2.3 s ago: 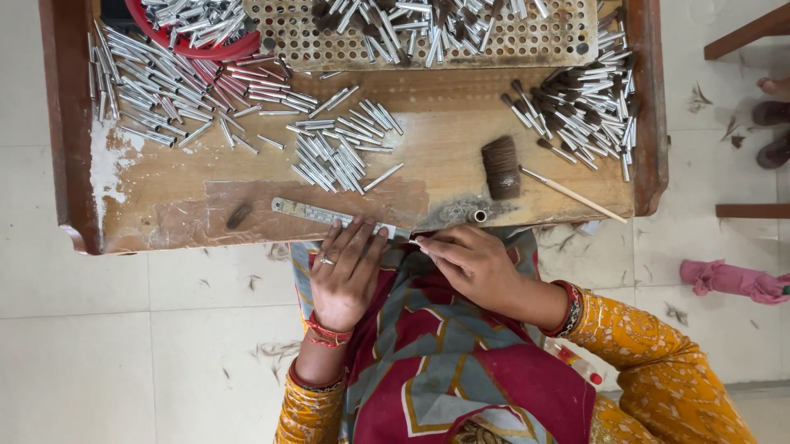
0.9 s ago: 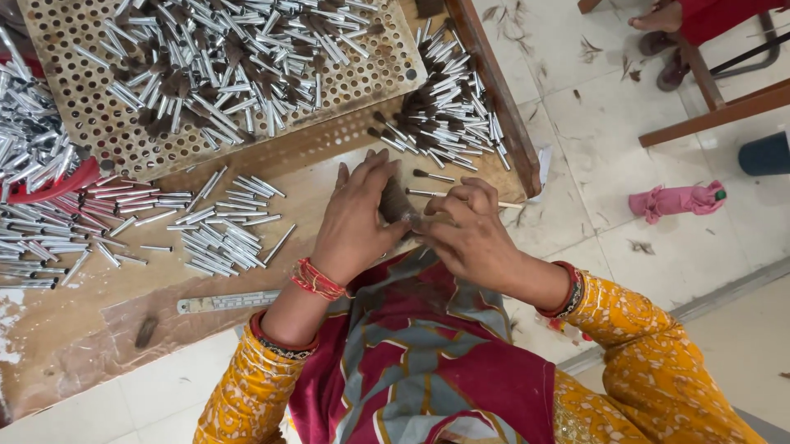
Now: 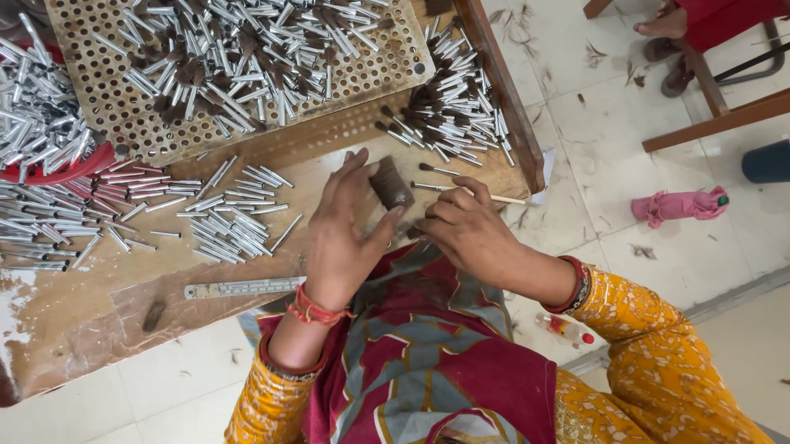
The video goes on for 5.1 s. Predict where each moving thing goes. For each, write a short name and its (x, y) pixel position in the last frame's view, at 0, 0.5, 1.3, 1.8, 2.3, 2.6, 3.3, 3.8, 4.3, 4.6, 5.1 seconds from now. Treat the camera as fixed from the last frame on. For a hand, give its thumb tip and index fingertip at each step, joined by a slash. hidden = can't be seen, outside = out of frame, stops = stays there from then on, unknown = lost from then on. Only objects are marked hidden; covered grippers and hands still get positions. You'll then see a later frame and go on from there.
small brass shaping cup: (381, 243) (381, 243) (381, 243) (385, 248) (394, 249) (396, 251) (394, 250) (394, 246) (387, 245) (396, 248) (395, 249)
tuft of brown brush hair: hidden (410, 259) (406, 280) (398, 249) (395, 248) (395, 251) (393, 251) (393, 247) (387, 245) (395, 248) (395, 249)
left hand: (397, 217)/(372, 168) (384, 273)/(379, 258) (407, 286)/(409, 282) (388, 259)/(373, 237) (391, 258)/(388, 242) (387, 259)/(379, 240) (382, 267)/(356, 221) (278, 252)/(267, 245) (290, 253)/(277, 242) (368, 264)/(354, 254) (387, 263)/(371, 251)
right hand: (432, 242)/(426, 230) (436, 261)/(426, 249) (425, 293)/(417, 280) (416, 253)/(410, 246) (413, 251)/(404, 238) (412, 262)/(397, 235) (404, 263)/(392, 242) (397, 253)/(388, 236) stops

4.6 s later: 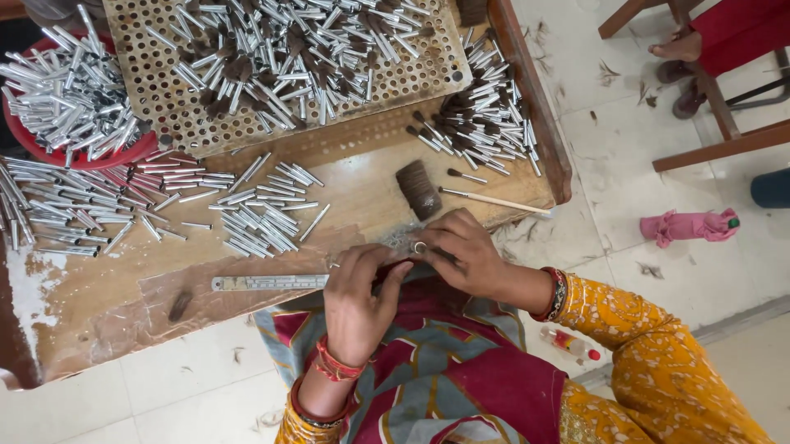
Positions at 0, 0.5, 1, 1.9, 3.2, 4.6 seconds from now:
tuft of brown brush hair: (420, 248) (421, 248) (417, 245) (413, 242) (430, 268) (433, 279)
left hand: (396, 261)/(383, 250) (415, 261)/(400, 248) (420, 255)/(405, 242) (411, 253)/(404, 240) (411, 278)/(415, 276) (214, 262)/(215, 250)
right hand: (423, 255)/(415, 235) (426, 253)/(418, 235) (429, 255)/(416, 235) (419, 250)/(412, 235) (460, 263)/(451, 258) (453, 279)/(440, 270)

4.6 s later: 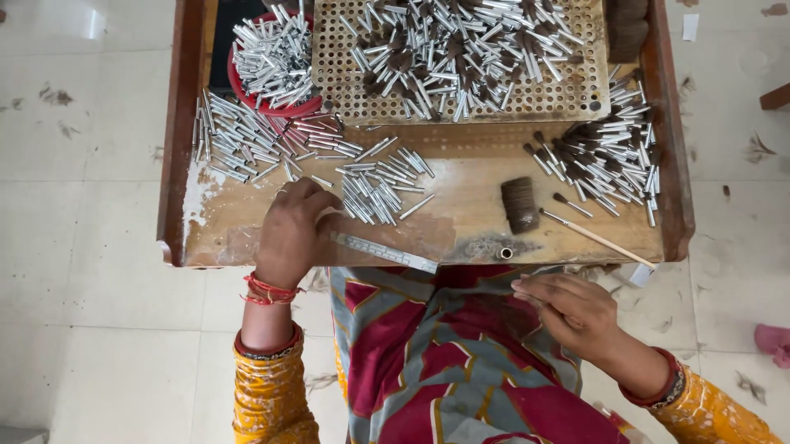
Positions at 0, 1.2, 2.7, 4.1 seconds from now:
left hand: (330, 217)/(335, 207) (492, 279)/(492, 274) stops
right hand: (530, 296)/(521, 282) (529, 302)/(527, 288) (521, 300)/(520, 262) (514, 300)/(520, 267)

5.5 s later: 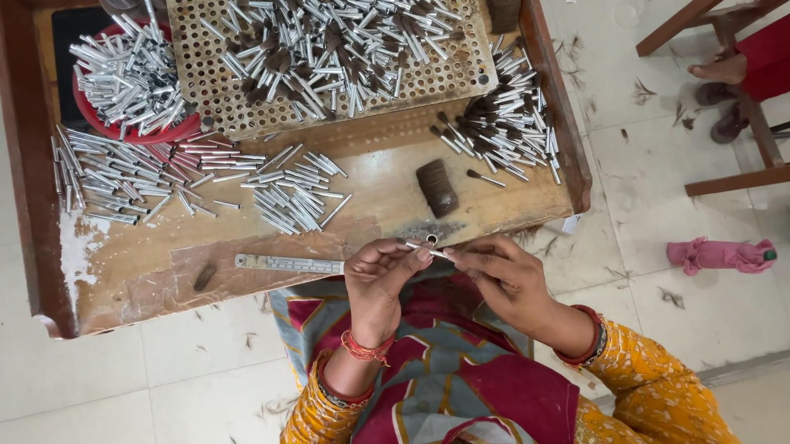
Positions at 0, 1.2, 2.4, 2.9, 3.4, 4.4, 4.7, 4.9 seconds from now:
thin wooden-handled tool: (475, 265) (511, 198) stops
tuft of brown brush hair: (402, 242) (441, 262) (377, 269) (367, 266) (367, 266) hidden hidden hidden
silver metal ferrule: (422, 248) (438, 265) (392, 269) (380, 265) (380, 266) (409, 288) (418, 290) (446, 272)
left hand: (415, 254)/(407, 245) (442, 280)/(440, 267) (351, 279)/(346, 265) (343, 276)/(337, 256) (342, 278)/(338, 257) (414, 302)/(411, 292) (423, 298)/(418, 294) (433, 274)/(428, 267)
right hand: (475, 269)/(453, 252) (448, 263)/(449, 259) (408, 278)/(395, 265) (398, 275)/(382, 263) (399, 277)/(379, 265) (418, 280)/(413, 276) (424, 281)/(429, 280) (454, 261)/(457, 259)

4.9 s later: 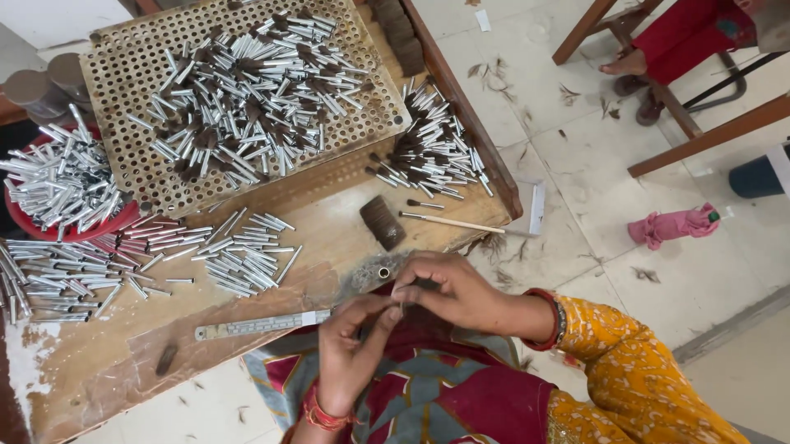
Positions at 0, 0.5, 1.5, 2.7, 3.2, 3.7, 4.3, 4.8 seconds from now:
tuft of brown brush hair: hidden hidden hidden (401, 289) (413, 302) (354, 316) (390, 272) (391, 277)
left hand: (388, 309)/(382, 302) (383, 229)/(377, 202) (400, 249)/(385, 194) (391, 301)/(383, 288) (399, 306)/(401, 306) (386, 304)/(388, 304) (386, 283)/(382, 268) (385, 288)/(372, 266)
right hand: (404, 292)/(406, 290) (446, 252)/(418, 242) (417, 264)/(412, 252) (425, 295)/(413, 280) (418, 317)/(406, 291) (418, 291)/(412, 287) (408, 273)/(399, 265) (406, 294)/(390, 263)

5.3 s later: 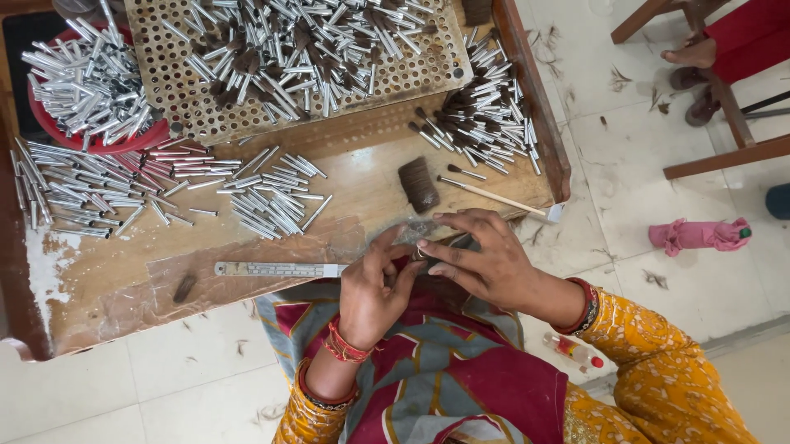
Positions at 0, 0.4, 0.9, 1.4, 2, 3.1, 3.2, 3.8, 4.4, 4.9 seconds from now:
small brass shaping cup: (422, 250) (424, 248) (425, 244) (424, 246) (423, 237) (424, 238) (427, 239) (421, 235) (421, 238) (416, 233)
tuft of brown brush hair: (422, 250) (424, 248) (425, 243) (424, 246) (422, 237) (423, 238) (427, 239) (421, 235) (420, 239) (429, 269)
left hand: (414, 263)/(396, 224) (408, 261)/(388, 221) (242, 246)/(242, 237) (263, 261)/(261, 250) (304, 255)/(309, 229) (431, 250)/(411, 233) (431, 249)/(412, 235) (415, 249)/(408, 234) (423, 266)/(411, 248) (423, 276)/(434, 275)
right hand: (436, 273)/(422, 245) (431, 260)/(423, 241) (429, 250)/(423, 233) (429, 254)/(421, 236) (430, 249)/(423, 228) (437, 251)/(423, 229) (437, 251)/(424, 230) (424, 253)/(416, 224) (438, 242)/(433, 238) (447, 272)/(438, 264)

